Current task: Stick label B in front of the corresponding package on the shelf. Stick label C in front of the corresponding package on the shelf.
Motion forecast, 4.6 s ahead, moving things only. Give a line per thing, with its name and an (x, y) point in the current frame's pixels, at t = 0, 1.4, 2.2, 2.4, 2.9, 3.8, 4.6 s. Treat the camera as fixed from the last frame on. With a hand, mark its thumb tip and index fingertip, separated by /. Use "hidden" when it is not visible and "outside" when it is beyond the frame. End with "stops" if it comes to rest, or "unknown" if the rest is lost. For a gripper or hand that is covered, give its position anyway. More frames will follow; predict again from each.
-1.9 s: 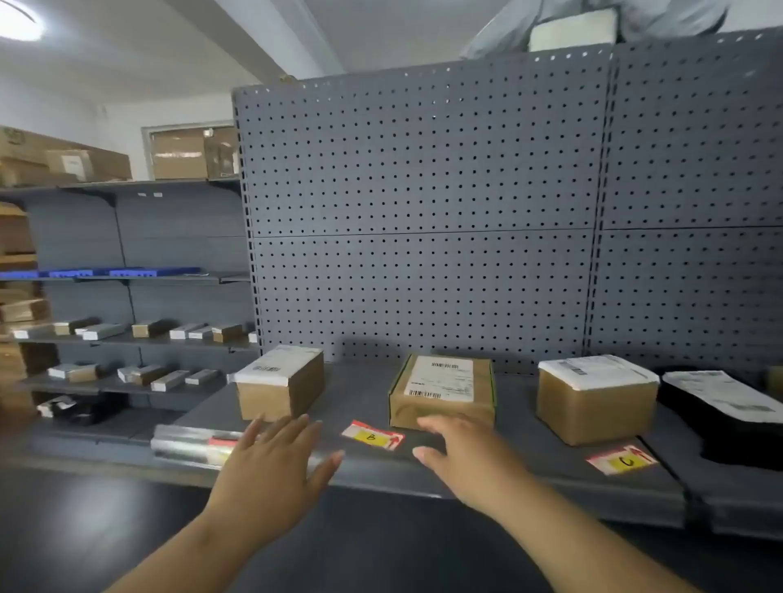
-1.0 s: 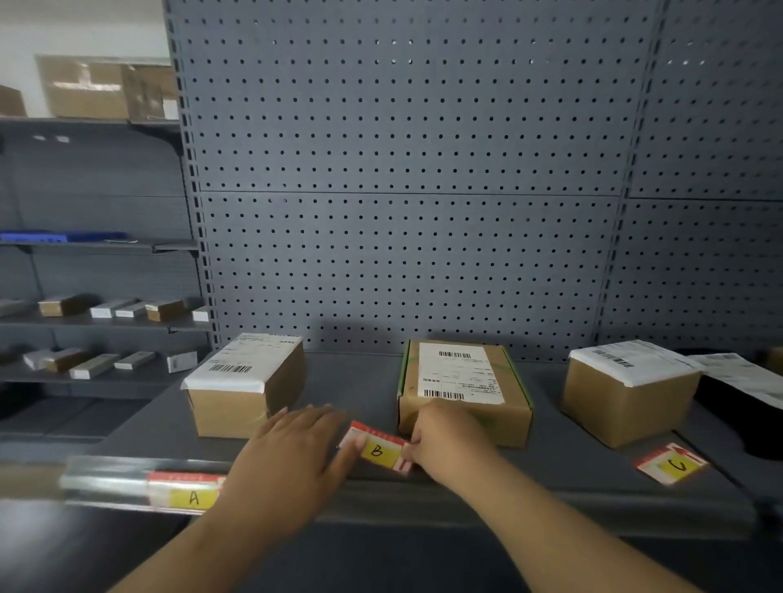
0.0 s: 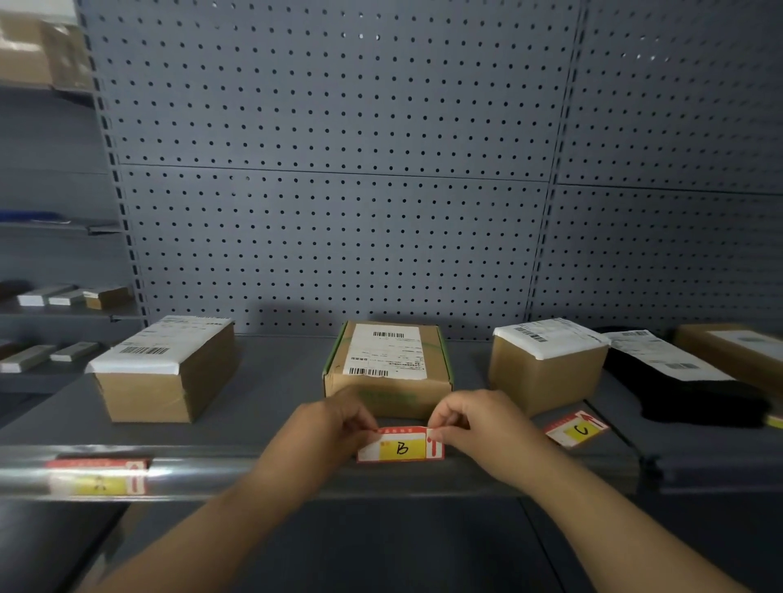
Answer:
red and yellow label C: (576, 429) (576, 429) (576, 429) (576, 429) (576, 429) (569, 430) (595, 438)
left hand: (378, 437)/(379, 441) (377, 445)/(383, 454) (377, 442)/(379, 451) (379, 443)/(382, 450) (379, 431)/(381, 431) (569, 417)/(552, 411) (567, 421)/(584, 423)
right hand: (424, 429)/(421, 432) (422, 438)/(422, 437) (423, 440)/(422, 441) (423, 440)/(420, 439) (448, 427)/(441, 411) (574, 429)/(583, 419) (603, 429)/(611, 422)

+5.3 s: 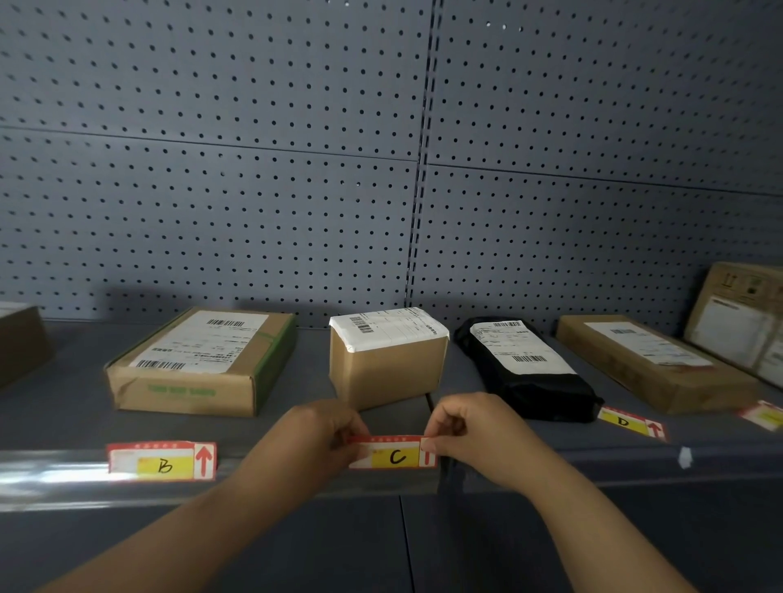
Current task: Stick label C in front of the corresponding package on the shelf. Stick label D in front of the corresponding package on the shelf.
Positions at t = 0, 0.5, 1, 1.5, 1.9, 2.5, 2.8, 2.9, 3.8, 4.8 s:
red and yellow label D: (631, 423) (631, 423) (631, 423) (631, 423) (631, 423) (631, 423) (631, 423) (629, 423) (611, 420) (588, 407)
left hand: (368, 447)/(376, 446) (366, 447)/(373, 444) (367, 443)/(377, 439) (364, 444)/(373, 442) (369, 441)/(370, 429) (444, 419)/(428, 402) (491, 429)/(460, 414) (500, 430)/(469, 415) (575, 438)/(545, 420) (638, 439)/(583, 430)
right hand: (418, 444)/(425, 444) (415, 446)/(423, 446) (418, 448)/(424, 446) (418, 445)/(423, 444) (417, 443)/(421, 429) (483, 428)/(494, 419) (527, 418)/(539, 409) (544, 416)/(551, 406) (640, 418)/(671, 427) (648, 415)/(643, 407)

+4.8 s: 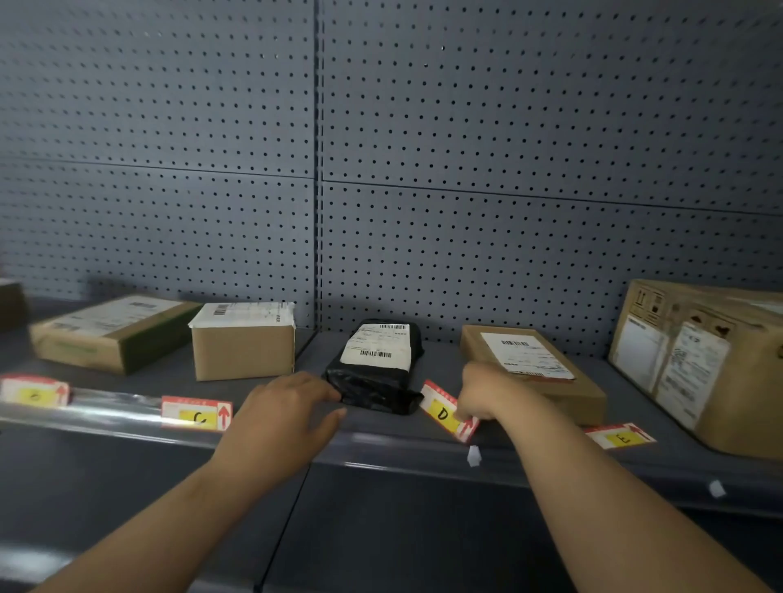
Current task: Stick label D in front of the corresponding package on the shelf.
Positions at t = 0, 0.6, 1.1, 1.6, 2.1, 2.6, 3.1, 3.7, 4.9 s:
red and yellow label D: (448, 411) (366, 415) (368, 422) (368, 422) (366, 422) (364, 426) (364, 433) (360, 435) (359, 437)
left hand: (346, 410)/(337, 406) (344, 399)/(349, 376) (343, 410)/(347, 406) (344, 406)/(354, 406) (343, 407)/(352, 405) (340, 409)/(351, 403) (342, 416)/(353, 408) (335, 422)/(347, 416) (339, 417)/(347, 411)
right hand: (461, 414)/(466, 408) (380, 401)/(372, 399) (385, 410)/(381, 408) (386, 411)/(383, 408) (384, 411)/(381, 408) (385, 414)/(381, 414) (383, 419)/(381, 417) stops

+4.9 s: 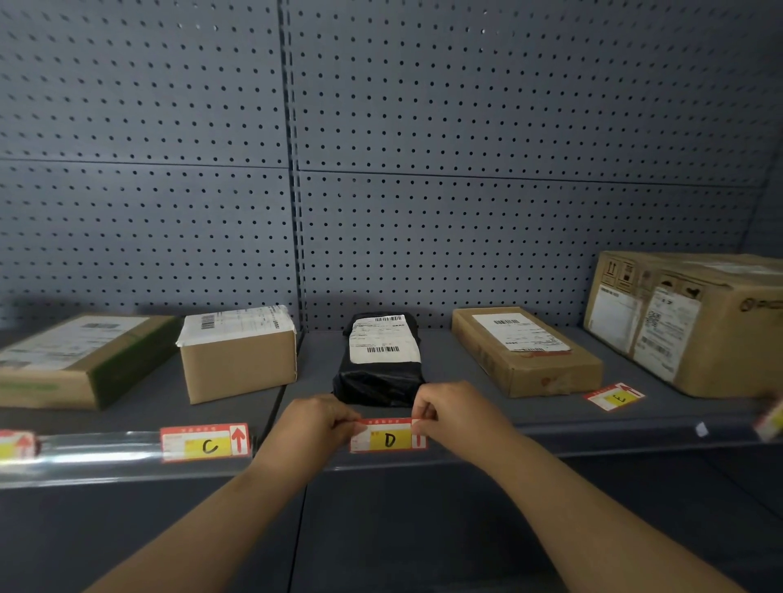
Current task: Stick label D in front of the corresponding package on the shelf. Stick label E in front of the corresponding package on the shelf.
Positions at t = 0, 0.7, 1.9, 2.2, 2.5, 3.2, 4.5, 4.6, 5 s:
red and yellow label E: (615, 396) (615, 396) (615, 401) (620, 403) (623, 393) (593, 407) (587, 422) stops
left hand: (365, 419)/(370, 412) (449, 408)/(435, 385) (592, 405)/(552, 401) (584, 395)/(547, 395) (591, 385)/(552, 380) (565, 403)/(572, 407) (555, 410)/(550, 411) stops
right hand: (410, 417)/(411, 414) (486, 392)/(486, 384) (632, 403)/(610, 386) (633, 411)/(618, 397) (629, 386)/(617, 386) (596, 398)/(581, 395) (595, 409)/(588, 408) (595, 409)/(588, 408) (599, 405)/(582, 390)

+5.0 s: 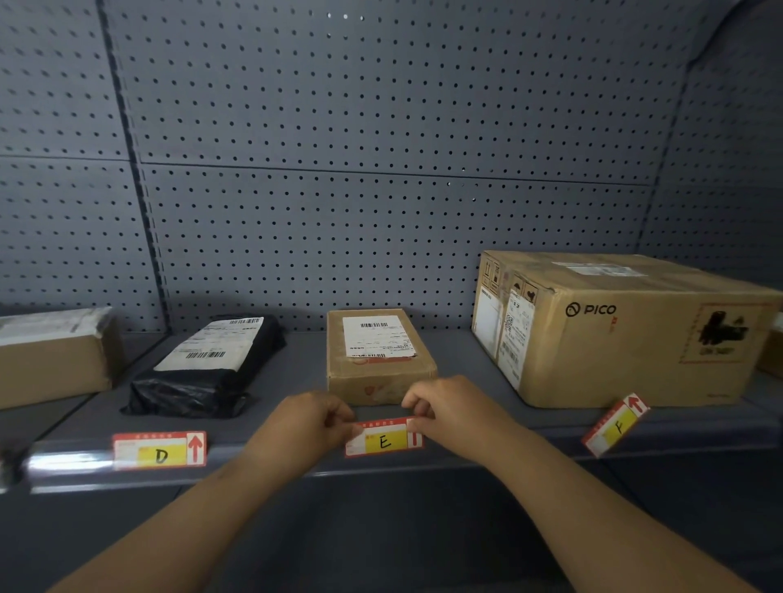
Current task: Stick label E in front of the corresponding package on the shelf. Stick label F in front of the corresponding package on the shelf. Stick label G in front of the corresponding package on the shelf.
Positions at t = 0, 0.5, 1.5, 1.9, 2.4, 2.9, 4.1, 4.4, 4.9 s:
red and yellow label E: (384, 437) (400, 437) stops
red and yellow label F: (615, 424) (615, 424) (694, 437) (686, 440) (666, 436) (642, 434) (627, 431) stops
left hand: (359, 423)/(356, 418) (421, 410)/(415, 387) (618, 439)/(612, 415) (611, 450)/(611, 430) (600, 485)/(602, 442) (588, 485)/(595, 436) (751, 418)/(722, 404) outside outside
right hand: (405, 418)/(398, 401) (479, 409)/(474, 393) (654, 405)/(642, 410) (664, 413)/(661, 418) (669, 411)/(676, 420) (644, 415)/(642, 415) outside/(769, 376) outside outside

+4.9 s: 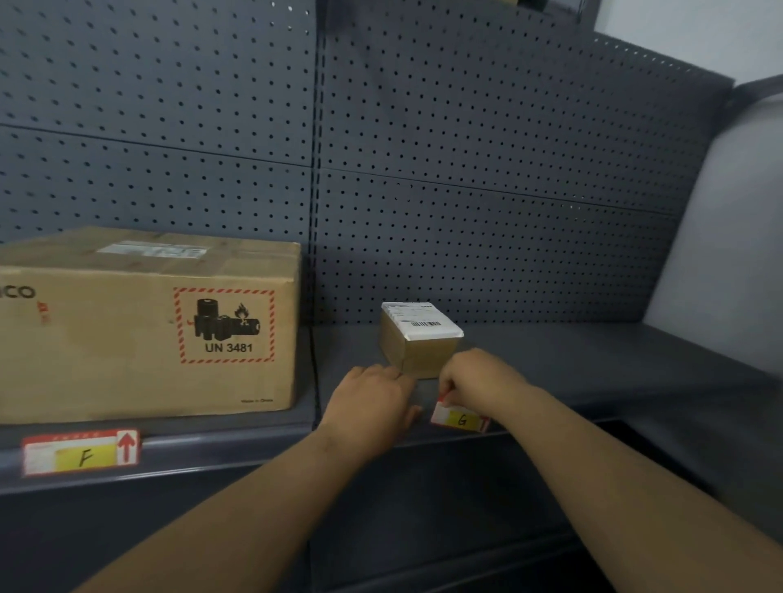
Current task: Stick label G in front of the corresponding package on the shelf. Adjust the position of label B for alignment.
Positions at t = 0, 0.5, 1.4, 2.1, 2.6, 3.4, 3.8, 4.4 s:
red and yellow label G: (460, 417) (463, 417) (460, 417) (463, 413) (465, 414) (389, 474) hidden hidden
left hand: (420, 401)/(412, 379) (454, 395)/(442, 395) (441, 399)/(430, 403) (442, 399)/(430, 404) (438, 389)/(424, 388) outside unknown
right hand: (443, 396)/(438, 393) (478, 402)/(473, 388) (467, 410)/(472, 401) (468, 400)/(469, 396) (470, 406)/(465, 384) outside/(19, 469) outside unknown

